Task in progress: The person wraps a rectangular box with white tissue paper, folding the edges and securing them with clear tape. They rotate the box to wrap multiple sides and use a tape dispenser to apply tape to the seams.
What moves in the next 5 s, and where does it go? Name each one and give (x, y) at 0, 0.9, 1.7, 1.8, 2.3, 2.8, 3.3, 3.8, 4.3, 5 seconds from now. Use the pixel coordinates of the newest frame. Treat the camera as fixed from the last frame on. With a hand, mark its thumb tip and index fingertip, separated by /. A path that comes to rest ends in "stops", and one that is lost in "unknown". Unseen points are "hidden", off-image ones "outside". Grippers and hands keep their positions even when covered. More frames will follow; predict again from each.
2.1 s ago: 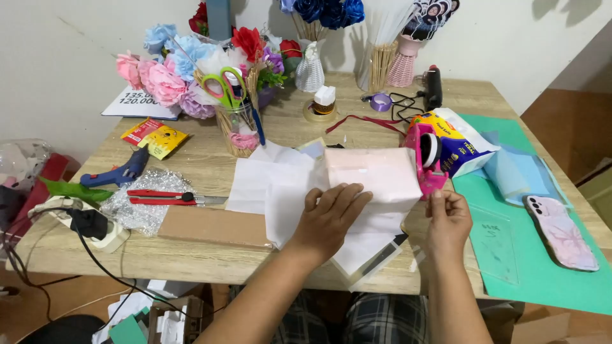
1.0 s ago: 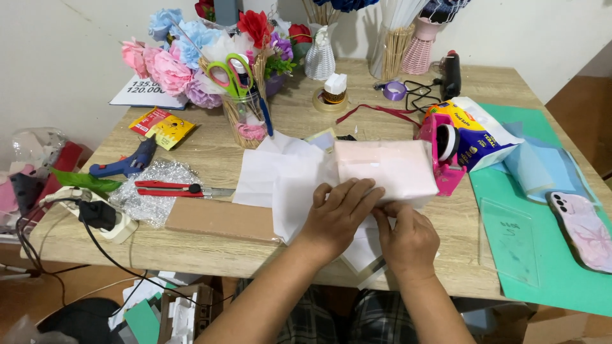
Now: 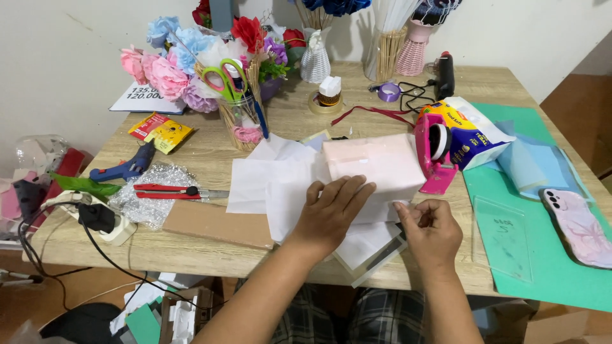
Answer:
pink tape dispenser: (435, 151) (435, 151) (435, 151) (435, 151) (435, 151) (435, 151) (435, 151) (441, 155) (447, 158) (438, 156)
white tissue paper sheet: (298, 197) (298, 197) (289, 205) (288, 206) (318, 215) (298, 196) (311, 212) stops
left hand: (348, 196)/(371, 186) (344, 227)/(321, 180) (335, 237)/(335, 196) (334, 237)/(334, 196) (326, 225)/(315, 191) (330, 236)/(332, 196) (329, 224)/(328, 192) (443, 243)/(452, 211) (448, 194)/(436, 183) (448, 191)/(434, 180)
right hand: (396, 207)/(419, 212) (409, 213)/(425, 197) (348, 199)/(443, 158) (339, 206)/(417, 149) (395, 185)/(426, 138) (393, 207)/(384, 162) (476, 168)/(472, 167) (452, 165)/(452, 170) (456, 174)/(456, 177) (456, 182)/(457, 188)

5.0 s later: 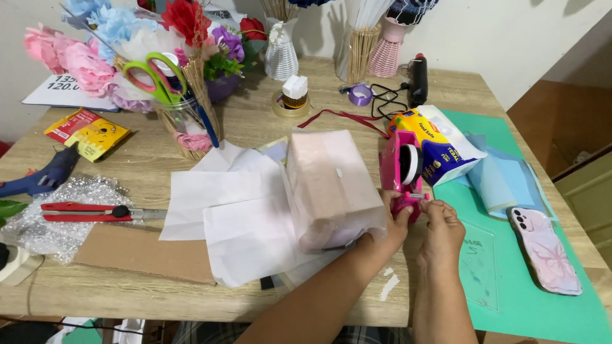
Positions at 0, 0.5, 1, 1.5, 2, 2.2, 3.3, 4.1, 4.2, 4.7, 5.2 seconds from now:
box wrapped in pale tissue paper: (333, 187) (333, 187) (333, 187) (333, 187) (332, 177) (331, 176) (332, 174) stops
left hand: (413, 209)/(400, 196) (412, 210)/(401, 197) (412, 211)/(400, 189) (442, 300)/(452, 271) (360, 215)/(362, 191) (361, 216)/(363, 194) (366, 212)/(360, 192) (361, 217)/(360, 192) (361, 212)/(360, 191) stops
right hand: (422, 203)/(422, 210) (416, 204)/(414, 210) (454, 210)/(453, 212) (458, 216)/(478, 215) (378, 219)/(417, 205) (375, 217)/(415, 205) (373, 220)/(409, 222) (363, 227)/(395, 220) (364, 232)/(393, 221) (375, 233)/(371, 236) (356, 221)/(353, 232)

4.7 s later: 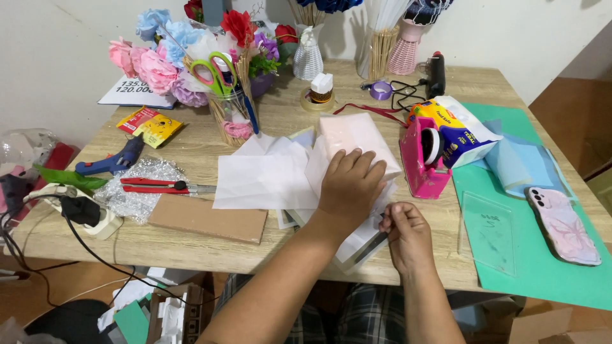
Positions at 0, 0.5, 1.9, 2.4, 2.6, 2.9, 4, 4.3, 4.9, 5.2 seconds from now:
right hand: (396, 205)/(393, 207) (378, 196)/(376, 206) (454, 168)/(452, 174) (454, 163)/(455, 175) (452, 164)/(451, 174) (451, 168)/(448, 177) (405, 188)/(399, 190) (389, 185)/(387, 189) (381, 179)/(381, 191) (379, 181)/(380, 199)

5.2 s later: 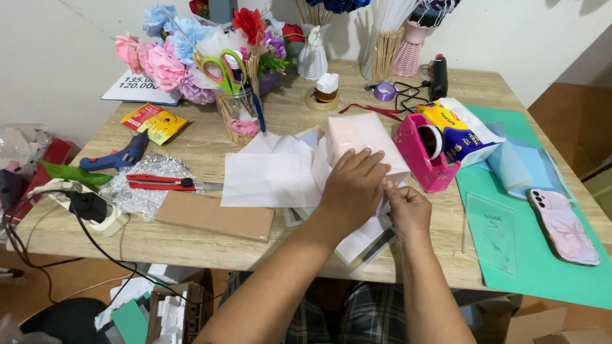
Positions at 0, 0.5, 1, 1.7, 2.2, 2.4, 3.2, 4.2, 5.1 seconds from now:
box wrapped in pale tissue paper: (366, 150) (369, 162) (365, 165) (380, 163) (397, 169) (427, 176) (398, 194) (480, 170) (407, 201)
white tissue paper sheet: (359, 239) (359, 239) (359, 239) (359, 239) (299, 203) (299, 199) (290, 194) (335, 196) (309, 205)
left hand: (384, 178)/(388, 167) (369, 175)/(376, 148) (326, 206)/(288, 173) (371, 236)/(357, 196) (350, 230)/(351, 205) (350, 225)/(325, 186) (357, 243)/(322, 162) (286, 205)/(253, 177) (276, 207)/(260, 173)
right hand: (386, 180)/(387, 198) (437, 187)/(433, 197) (388, 211)/(400, 191) (369, 216)/(424, 178) (405, 194)/(454, 174) (438, 212)/(444, 178) (416, 235)/(420, 193) (468, 199)/(534, 216) (422, 239)/(461, 183)

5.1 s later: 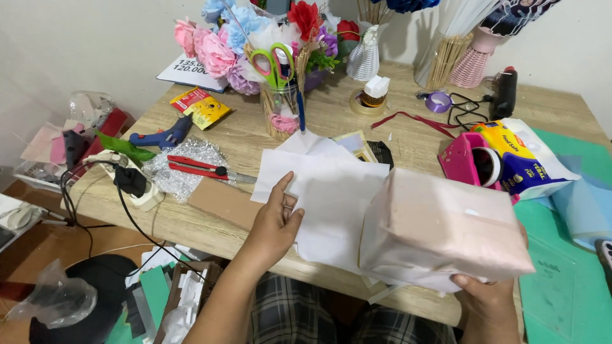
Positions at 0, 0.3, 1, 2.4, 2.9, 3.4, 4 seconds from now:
box wrapped in pale tissue paper: (445, 229) (413, 226) (419, 228) (418, 232) (412, 229) (419, 222) (414, 225)
white tissue paper sheet: (335, 218) (330, 219) (351, 254) (362, 262) (334, 239) (356, 217) (374, 268)
left hand: (300, 212)/(290, 174) (311, 212)/(299, 175) (344, 217)/(338, 177) (356, 223)/(364, 196) (298, 213)/(315, 188) (384, 268)/(395, 234) (364, 258)/(385, 237)
right hand: (456, 276)/(514, 221) (426, 272)/(478, 215) (433, 275)/(445, 234) (370, 303)/(399, 260) (385, 285)/(421, 247) (381, 268)/(417, 239) (383, 275)/(407, 242)

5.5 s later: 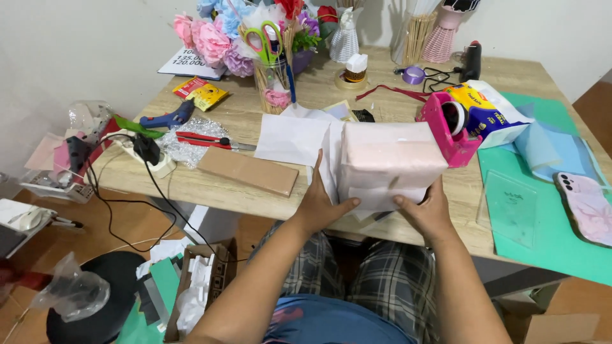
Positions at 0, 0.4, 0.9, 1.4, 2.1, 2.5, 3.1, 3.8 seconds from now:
left hand: (360, 203)/(317, 149) (361, 201)/(322, 148) (362, 202)/(326, 149) (357, 199)/(328, 150) (355, 199)/(326, 152) (349, 196)/(323, 152) (329, 177)/(323, 150) (330, 176)/(326, 152)

